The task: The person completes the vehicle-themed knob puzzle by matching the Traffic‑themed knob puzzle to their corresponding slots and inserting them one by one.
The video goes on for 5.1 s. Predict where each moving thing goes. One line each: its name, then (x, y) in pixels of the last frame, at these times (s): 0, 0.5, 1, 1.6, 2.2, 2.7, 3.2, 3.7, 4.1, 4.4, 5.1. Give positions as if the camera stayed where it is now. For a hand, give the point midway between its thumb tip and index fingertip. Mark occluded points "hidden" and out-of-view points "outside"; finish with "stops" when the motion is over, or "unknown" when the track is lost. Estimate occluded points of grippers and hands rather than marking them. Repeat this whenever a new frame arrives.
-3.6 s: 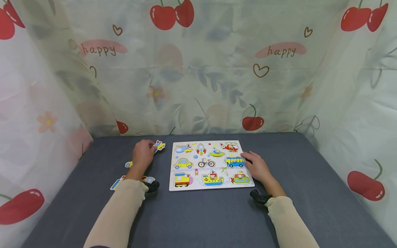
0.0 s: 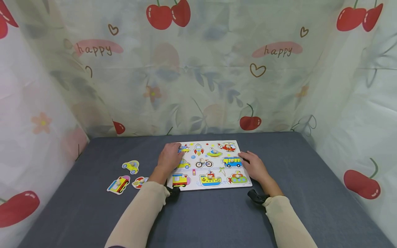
yellow car puzzle piece: (131, 167) (131, 167) (131, 167) (131, 167) (131, 167) (131, 167) (132, 167) (131, 169) (132, 169) (134, 169) (148, 167)
left hand: (183, 148) (183, 148) (178, 148) (174, 151) (159, 152) (150, 158) (142, 163) (137, 165) (135, 165) (136, 164) (149, 165)

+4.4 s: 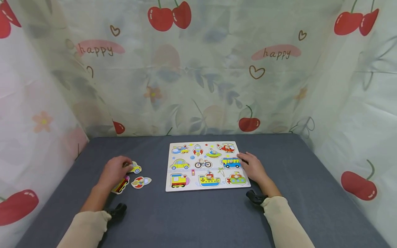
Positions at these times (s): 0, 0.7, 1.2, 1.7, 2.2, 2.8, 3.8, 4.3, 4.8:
yellow car puzzle piece: (133, 168) (147, 166) (157, 167) (167, 168) (173, 167) (181, 164) stops
left hand: (135, 164) (148, 165) (158, 165) (167, 166) (173, 166) (179, 162) (182, 161) stops

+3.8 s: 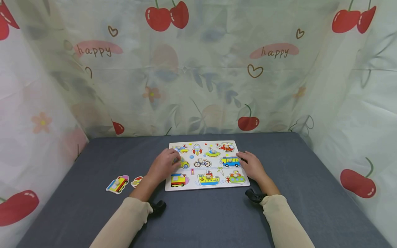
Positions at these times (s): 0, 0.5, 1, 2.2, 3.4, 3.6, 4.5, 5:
rocket puzzle piece: (137, 182) (137, 182) (137, 182) hidden (141, 182) (141, 182) (145, 177) (151, 169)
left hand: (182, 161) (182, 162) (182, 163) (173, 165) (144, 179) (144, 179) (149, 175) (154, 167)

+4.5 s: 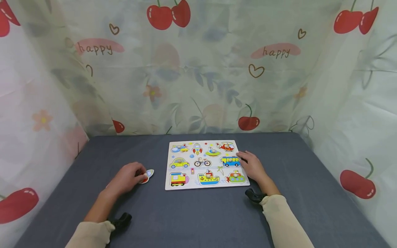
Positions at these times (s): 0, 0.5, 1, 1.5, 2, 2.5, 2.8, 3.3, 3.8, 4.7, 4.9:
rocket puzzle piece: (146, 176) (151, 168) (160, 162) (170, 160) (174, 159) (180, 153) (184, 149) (190, 148) (191, 146) (197, 148) (197, 148)
left hand: (149, 174) (154, 166) (163, 161) (170, 160) (175, 158) (181, 150) (185, 148) (190, 147) (191, 145) (196, 149) (197, 150)

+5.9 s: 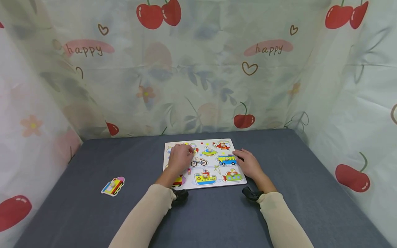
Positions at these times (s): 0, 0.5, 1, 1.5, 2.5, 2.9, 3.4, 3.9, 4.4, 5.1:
train puzzle piece: (113, 186) (113, 186) (113, 186) (113, 186) (113, 186) (113, 186) (114, 186) (114, 186) (115, 185) (125, 183)
left hand: (193, 152) (188, 155) (181, 162) (168, 170) (140, 177) (130, 179) (122, 183) (118, 185) (118, 183) (128, 181)

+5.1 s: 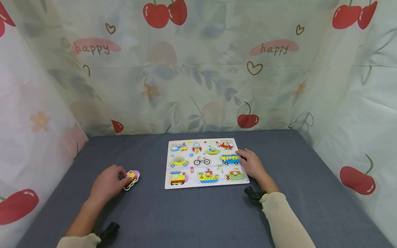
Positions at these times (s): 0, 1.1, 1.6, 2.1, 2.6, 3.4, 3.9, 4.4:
train puzzle piece: (128, 180) (150, 184) (154, 184) (157, 182) (166, 179) (175, 176) (179, 177) (179, 178)
left hand: (132, 178) (153, 183) (157, 182) (160, 180) (168, 177) (179, 172) (181, 174) (181, 175)

